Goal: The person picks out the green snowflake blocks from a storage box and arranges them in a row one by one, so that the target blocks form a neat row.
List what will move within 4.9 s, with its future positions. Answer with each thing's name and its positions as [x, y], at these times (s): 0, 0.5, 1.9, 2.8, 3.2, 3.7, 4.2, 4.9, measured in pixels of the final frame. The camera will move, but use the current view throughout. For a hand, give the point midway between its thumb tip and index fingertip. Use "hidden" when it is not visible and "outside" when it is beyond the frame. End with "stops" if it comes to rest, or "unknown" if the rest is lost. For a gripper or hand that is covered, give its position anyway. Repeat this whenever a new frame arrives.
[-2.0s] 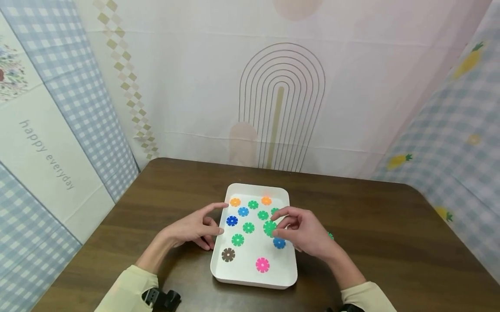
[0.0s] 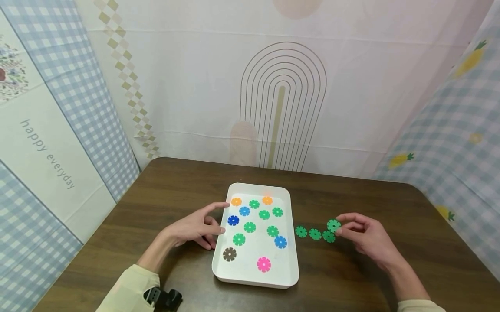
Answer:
green snowflake block: [334, 226] [338, 228] [343, 239] stops
right hand: [337, 225] [342, 227] [347, 237] [291, 220] [280, 226] [275, 231] stops

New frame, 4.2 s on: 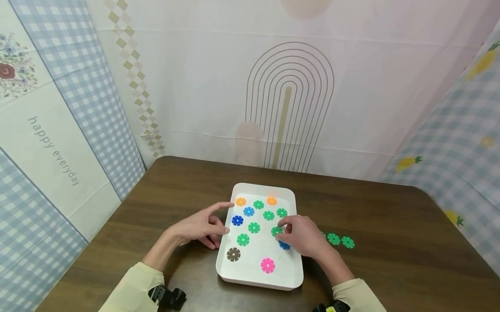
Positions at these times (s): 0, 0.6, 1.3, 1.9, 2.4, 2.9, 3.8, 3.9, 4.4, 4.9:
green snowflake block: [277, 231] [277, 231] [279, 230] [278, 228] [280, 224] [299, 212] [346, 222] [349, 224] [362, 233] [365, 237]
right hand: [278, 233] [278, 233] [280, 231] [279, 228] [282, 223] [301, 212] [347, 221] [351, 223] [364, 233] [368, 236]

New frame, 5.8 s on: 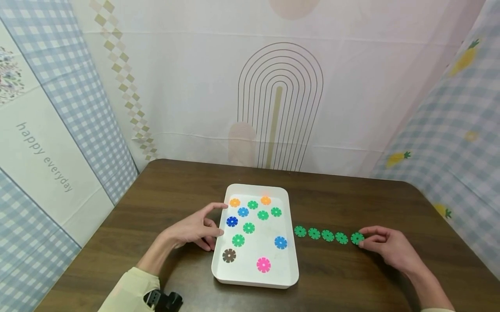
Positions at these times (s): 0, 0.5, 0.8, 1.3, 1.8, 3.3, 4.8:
green snowflake block: [237, 240] [237, 240] [237, 240] [237, 240] [237, 240] [238, 240] [274, 221]
right hand: [361, 238] [361, 239] [362, 238] [342, 216] [292, 217] [240, 242] [276, 221]

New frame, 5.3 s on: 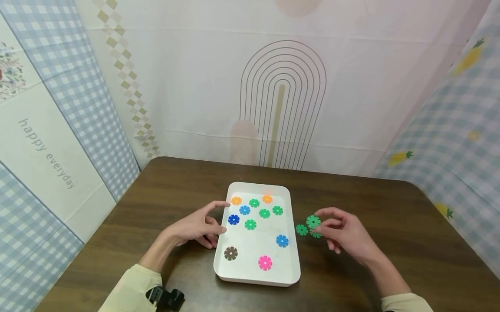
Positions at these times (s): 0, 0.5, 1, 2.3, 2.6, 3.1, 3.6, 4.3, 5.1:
green snowflake block: [313, 222] [352, 225] [362, 228] [372, 235] [371, 238] stops
right hand: [316, 222] [353, 225] [364, 227] [372, 236] [373, 239] [375, 239] [340, 216] [261, 218] [253, 224]

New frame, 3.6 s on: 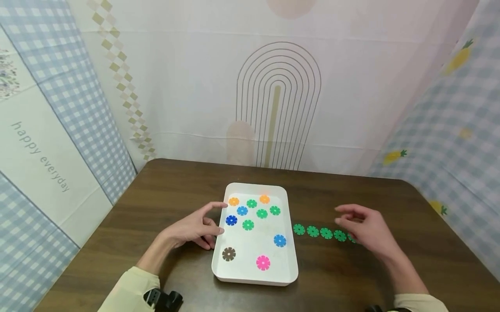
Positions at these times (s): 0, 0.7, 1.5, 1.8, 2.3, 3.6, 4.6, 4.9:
green snowflake block: [248, 225] [248, 225] [248, 225] [248, 225] [248, 225] [254, 219] [290, 218] [300, 221]
right hand: [336, 215] [258, 218] [250, 224] [248, 224] [248, 226] [253, 220] [291, 218] [302, 221]

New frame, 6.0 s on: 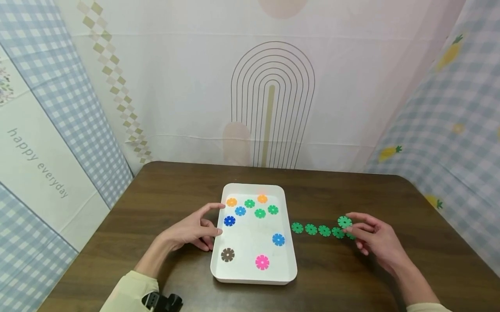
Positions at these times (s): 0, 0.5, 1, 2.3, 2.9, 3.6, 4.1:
green snowflake block: [345, 222] [359, 223] [373, 226] [380, 235] stops
right hand: [346, 220] [360, 220] [373, 223] [383, 235] [383, 235] [311, 200] [275, 205]

